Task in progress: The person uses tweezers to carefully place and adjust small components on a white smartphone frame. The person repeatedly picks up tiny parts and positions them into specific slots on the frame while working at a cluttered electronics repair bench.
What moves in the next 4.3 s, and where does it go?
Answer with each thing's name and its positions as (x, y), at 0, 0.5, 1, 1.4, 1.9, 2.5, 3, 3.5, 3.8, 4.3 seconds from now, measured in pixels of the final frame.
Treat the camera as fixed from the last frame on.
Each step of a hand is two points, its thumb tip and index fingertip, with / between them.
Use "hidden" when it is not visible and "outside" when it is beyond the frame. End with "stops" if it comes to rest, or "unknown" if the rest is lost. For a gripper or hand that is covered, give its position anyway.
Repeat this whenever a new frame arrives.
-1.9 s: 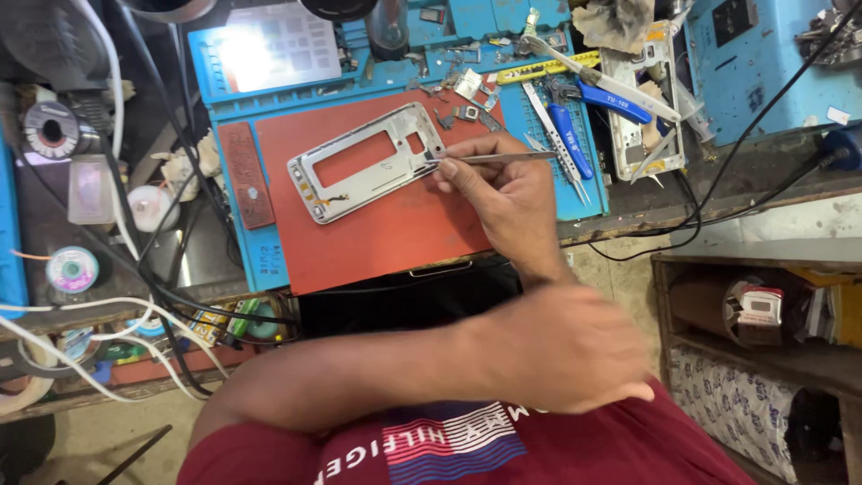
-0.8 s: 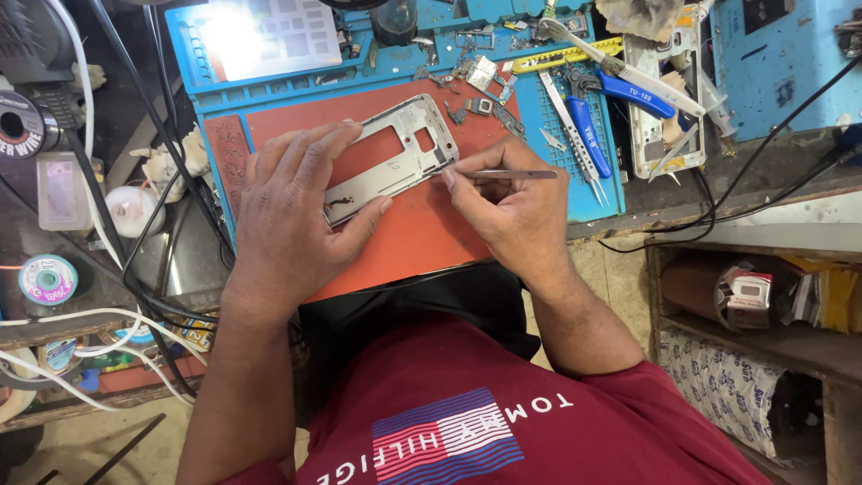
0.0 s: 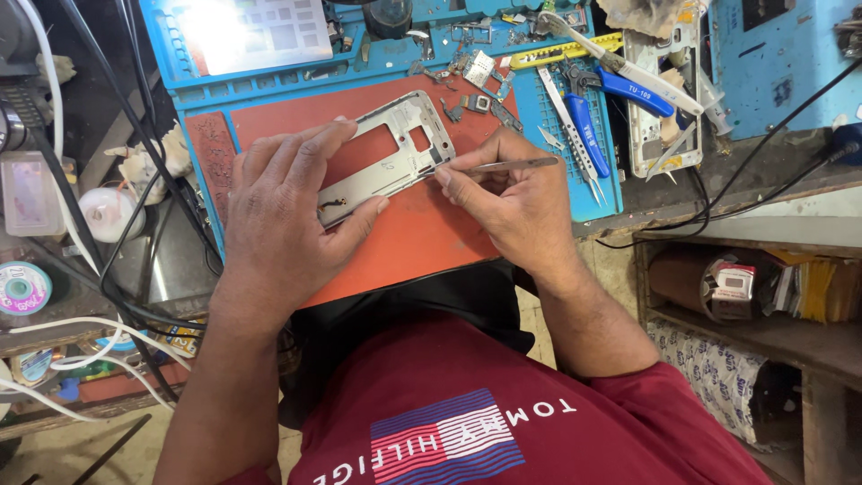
slim metal tweezers: (493, 167) (491, 165) (490, 167) (501, 166) (490, 169) (494, 169) (492, 171) (505, 194) (561, 149) (512, 179)
left hand: (379, 204)/(345, 121) (379, 206)/(345, 124) (379, 205)/(346, 127) (377, 206)/(343, 128) (375, 205)/(344, 128) (379, 205)/(345, 128) (377, 206)/(346, 130) (438, 230)/(419, 214) (525, 345)/(515, 345) (476, 316)/(475, 310)
right hand: (445, 175)/(458, 173) (443, 174)/(458, 172) (439, 177)/(452, 175) (450, 172)/(466, 167) (441, 177)/(454, 172) (443, 177)/(456, 172) (442, 178)/(455, 173) (457, 209)/(475, 201) (521, 152)/(535, 144) (464, 178)/(472, 171)

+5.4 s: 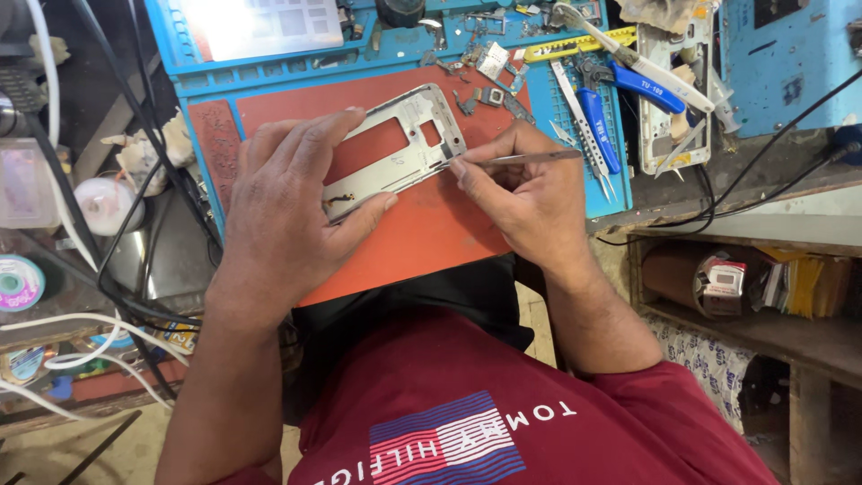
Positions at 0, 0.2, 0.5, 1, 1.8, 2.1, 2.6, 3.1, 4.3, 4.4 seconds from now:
slim metal tweezers: (515, 159) (512, 160) (510, 159) (520, 157) (517, 164) (512, 165) (513, 162) (545, 170) (518, 157) (518, 156)
left hand: (385, 204)/(353, 114) (388, 203)/(356, 112) (389, 203)/(357, 112) (388, 202)/(354, 116) (390, 204)/(363, 131) (391, 207)/(363, 134) (391, 206)/(363, 135) (458, 226)/(443, 221) (392, 206)/(352, 125) (393, 205)/(354, 124)
right hand: (459, 168)/(472, 165) (459, 168)/(474, 166) (456, 169)/(471, 168) (463, 169)/(478, 164) (459, 170)/(472, 168) (457, 169)/(470, 169) (458, 175)/(474, 172) (485, 182)/(503, 176) (463, 165)/(476, 161) (462, 166)/(476, 161)

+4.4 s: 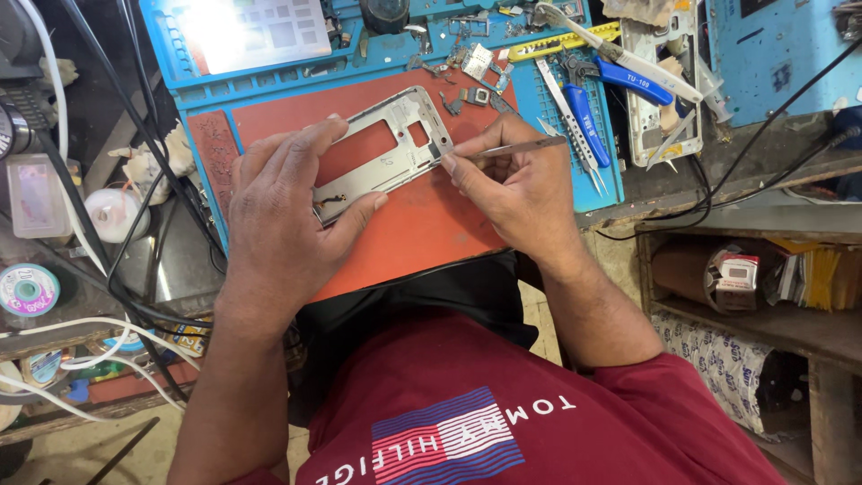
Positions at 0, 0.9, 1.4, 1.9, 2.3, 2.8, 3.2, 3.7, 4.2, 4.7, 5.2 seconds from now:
slim metal tweezers: (504, 150) (496, 150) (517, 155) (501, 25) (488, 12) (473, 9) (577, 19) outside outside (603, 209) (509, 177)
left hand: (383, 202)/(340, 125) (384, 201)/(341, 123) (441, 185)/(429, 165) (437, 178)/(433, 163) (434, 182)/(427, 170) (416, 174)/(405, 168) (396, 175)/(387, 180) (414, 199)/(388, 221) (442, 210)/(437, 205) (534, 363)/(540, 355) (401, 205)/(378, 129)
right hand: (449, 162)/(464, 157) (447, 168)/(462, 160) (468, 157)/(484, 156) (499, 32)/(505, 15) (489, 34)/(491, 8) (496, 40)/(492, 23) (563, 24)/(579, 11) outside outside (635, 189)/(575, 201) (468, 176)/(476, 174)

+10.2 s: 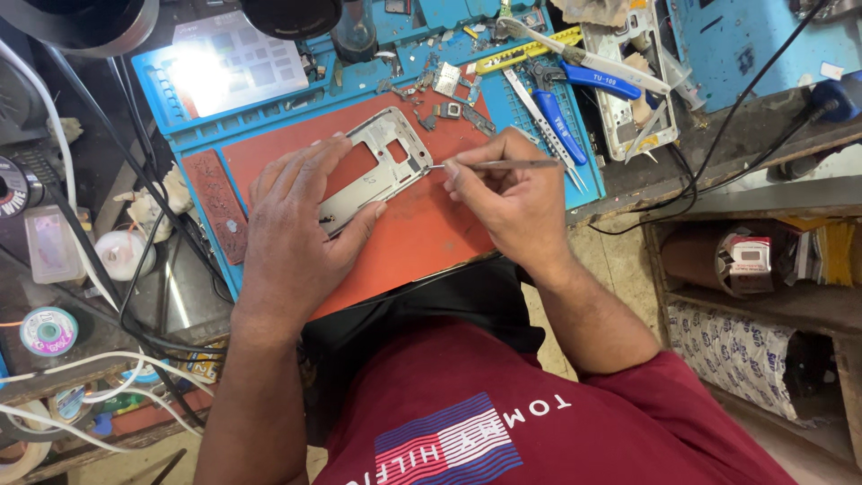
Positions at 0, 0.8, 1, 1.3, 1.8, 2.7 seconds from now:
slim metal tweezers: (496, 164) (487, 170) (487, 172) (480, 156) (459, 166) (530, 176)
right hand: (452, 167)/(461, 165) (449, 174)/(457, 171) (451, 175)/(458, 172) (472, 154)/(452, 142) (437, 165)/(442, 159) (496, 159)/(479, 160)

